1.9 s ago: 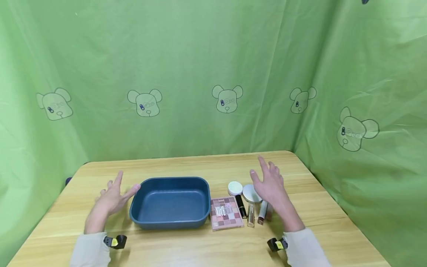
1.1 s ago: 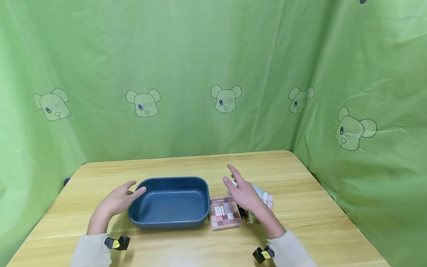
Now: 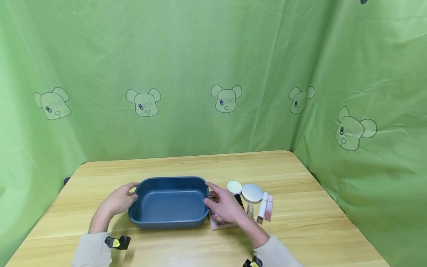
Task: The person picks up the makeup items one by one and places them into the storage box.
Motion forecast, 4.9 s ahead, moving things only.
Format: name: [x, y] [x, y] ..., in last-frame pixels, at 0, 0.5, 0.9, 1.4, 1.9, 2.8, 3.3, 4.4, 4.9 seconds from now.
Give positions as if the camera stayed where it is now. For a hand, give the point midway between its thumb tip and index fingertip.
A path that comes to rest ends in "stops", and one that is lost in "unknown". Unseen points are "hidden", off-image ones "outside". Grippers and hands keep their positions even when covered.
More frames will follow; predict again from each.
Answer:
blue plastic storage box: [169, 202] [170, 204] [170, 207] [170, 209] stops
left hand: [150, 188] [150, 192] [148, 198] [148, 202] [147, 203] [148, 198] [150, 195] stops

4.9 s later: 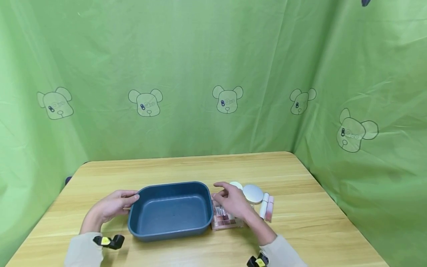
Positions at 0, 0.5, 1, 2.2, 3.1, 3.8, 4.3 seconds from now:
right hand: [223, 189] [232, 184] [238, 181] [254, 179] [237, 192] [233, 202] [233, 203]

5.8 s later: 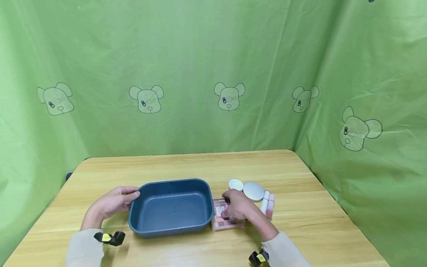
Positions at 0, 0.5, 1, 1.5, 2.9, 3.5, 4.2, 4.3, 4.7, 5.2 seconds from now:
right hand: [232, 204] [232, 204] [232, 206] [233, 205] [232, 206] [233, 202] [234, 199] [235, 198] [238, 196] [241, 193]

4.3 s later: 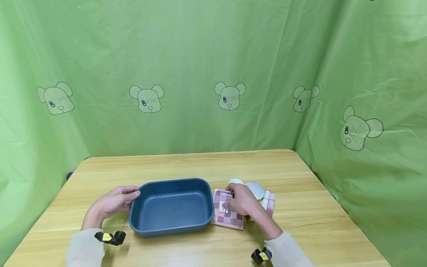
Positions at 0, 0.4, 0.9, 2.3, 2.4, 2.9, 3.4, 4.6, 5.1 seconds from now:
pink eyeshadow palette: [229, 209] [229, 209] [231, 208] [231, 203] [231, 203] [231, 198] [233, 194] [237, 187] [236, 184]
right hand: [235, 197] [238, 195] [241, 192] [243, 187] [244, 187] [245, 183] [249, 180] [253, 174] [253, 173]

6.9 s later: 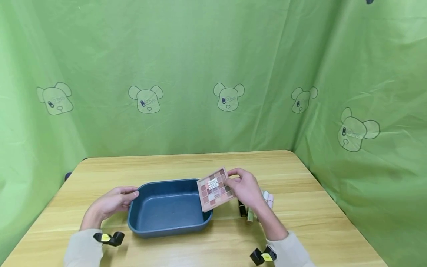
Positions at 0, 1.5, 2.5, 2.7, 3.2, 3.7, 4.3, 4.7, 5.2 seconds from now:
pink eyeshadow palette: [216, 190] [195, 198] [181, 205] [179, 206] [175, 206] [172, 206] [167, 206] [164, 206] [161, 208]
right hand: [235, 176] [213, 186] [197, 193] [196, 194] [192, 195] [189, 194] [188, 194] [188, 195] [184, 198]

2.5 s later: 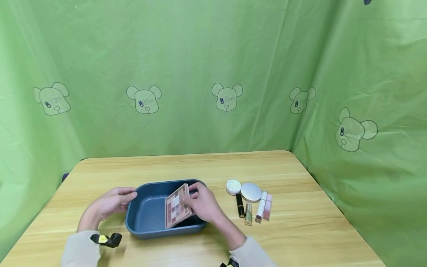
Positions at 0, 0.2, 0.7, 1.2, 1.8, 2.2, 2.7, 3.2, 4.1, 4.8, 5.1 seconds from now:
pink eyeshadow palette: [179, 205] [177, 206] [174, 207] [171, 207] [165, 207] [162, 207] [159, 209] [154, 211] stops
right hand: [195, 193] [194, 194] [190, 195] [188, 194] [186, 194] [186, 196] [182, 199] [180, 200] [180, 203] stops

